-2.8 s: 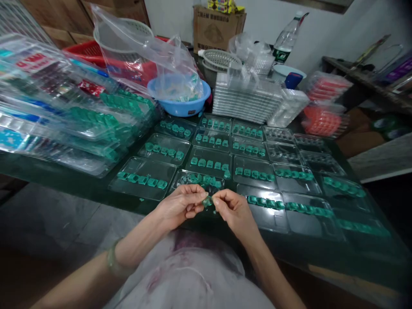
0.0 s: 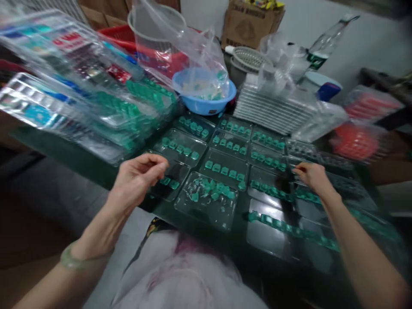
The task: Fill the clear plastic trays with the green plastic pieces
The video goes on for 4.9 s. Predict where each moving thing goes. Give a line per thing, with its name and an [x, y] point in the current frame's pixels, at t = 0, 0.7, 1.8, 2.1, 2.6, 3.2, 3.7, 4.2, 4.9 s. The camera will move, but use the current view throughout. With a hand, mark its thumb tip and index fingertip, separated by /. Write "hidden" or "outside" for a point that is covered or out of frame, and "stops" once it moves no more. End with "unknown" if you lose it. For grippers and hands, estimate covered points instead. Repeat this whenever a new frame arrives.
small green plastic piece: hidden hidden [210, 211] [213, 210] [216, 211] [223, 209] [238, 218] [286, 194] [305, 165]
left hand: [168, 166]/[167, 165] [212, 201]/[216, 198] [212, 202]/[206, 207] [213, 204]/[206, 207] [216, 205]/[212, 203] [222, 204]/[221, 200] [234, 214]/[233, 211] [240, 203]/[240, 196] [208, 184]/[208, 180]

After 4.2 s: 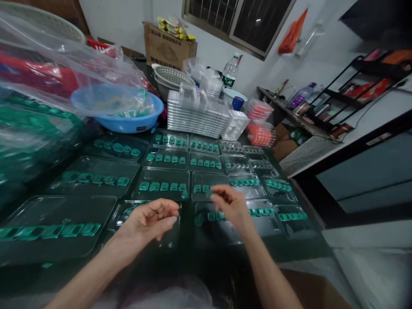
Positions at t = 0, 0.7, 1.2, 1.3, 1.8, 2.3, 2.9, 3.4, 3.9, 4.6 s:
small green plastic piece: [212, 192] [236, 162] [231, 164] [231, 165] stops
small green plastic piece: hidden hidden hidden hidden hidden hidden [150, 217] [152, 219] [157, 221] [156, 226]
left hand: [176, 219]/[177, 211] [137, 213]/[139, 208] [136, 215]/[138, 208] [133, 214]/[135, 207] [134, 216]/[141, 208] [131, 213]/[134, 216] [146, 227]/[151, 227] [147, 228]/[150, 229] [147, 232]/[158, 226] [152, 225]/[154, 228]
right hand: [214, 195]/[211, 190] [236, 163]/[235, 160] [233, 165]/[233, 166] [233, 166]/[234, 166] [205, 190]/[202, 187] [164, 220]/[161, 213] [156, 219]/[155, 213] [159, 219]/[156, 219] [161, 221]/[158, 216] [160, 235]/[156, 223]

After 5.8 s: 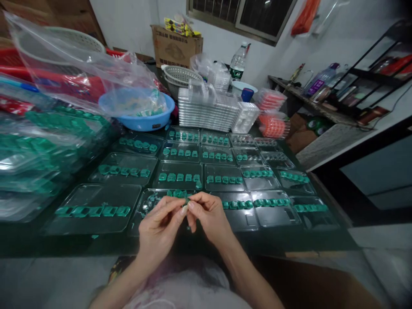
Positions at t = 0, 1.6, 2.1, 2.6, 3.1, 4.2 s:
small green plastic piece: [187, 201] [198, 200] [257, 152] [252, 154] hidden [249, 159]
left hand: [185, 210]/[188, 203] [195, 202]/[197, 211] [167, 200]/[168, 195] [162, 199]/[163, 194] [153, 194]/[156, 190] [158, 195]/[163, 193]
right hand: [190, 203]/[187, 204] [202, 206]/[200, 201] [257, 153]/[256, 151] [254, 155]/[251, 153] [253, 159]/[251, 157] [191, 198]/[184, 193]

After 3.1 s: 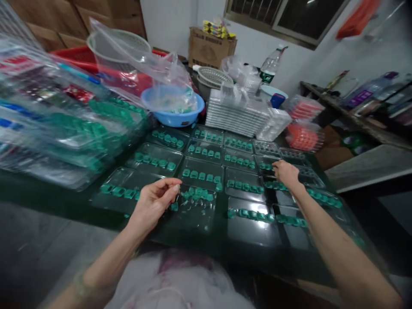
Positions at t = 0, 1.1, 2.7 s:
left hand: [180, 187]/[181, 183] [182, 188]/[186, 187] [199, 196]/[197, 198]
right hand: [276, 168]/[273, 165] [214, 197]/[207, 191] [203, 208]/[199, 202]

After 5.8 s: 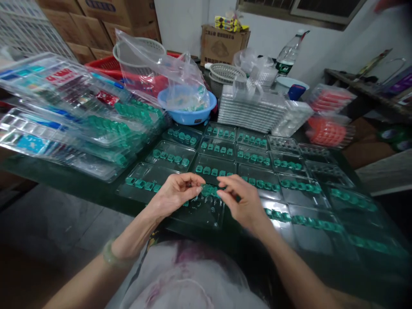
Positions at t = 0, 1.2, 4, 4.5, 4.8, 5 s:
small green plastic piece: hidden [227, 201] [304, 164] hidden hidden hidden
left hand: [204, 188]/[205, 183] [220, 202]/[217, 204] unknown
right hand: [223, 190]/[218, 180] [222, 203]/[222, 204] [300, 163]/[301, 162] unknown

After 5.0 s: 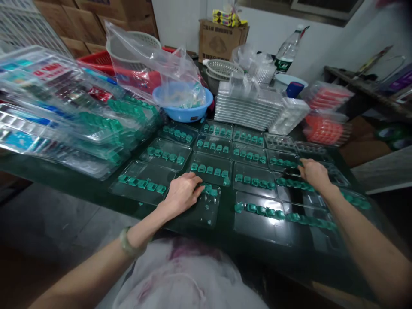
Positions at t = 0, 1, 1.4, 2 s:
left hand: [202, 186]/[203, 184] [210, 197]/[216, 195] [209, 197]/[213, 196] [211, 193]/[214, 186]
right hand: [300, 166]/[299, 166] [219, 190]/[217, 195] [216, 193]/[212, 197] [219, 197]/[218, 200]

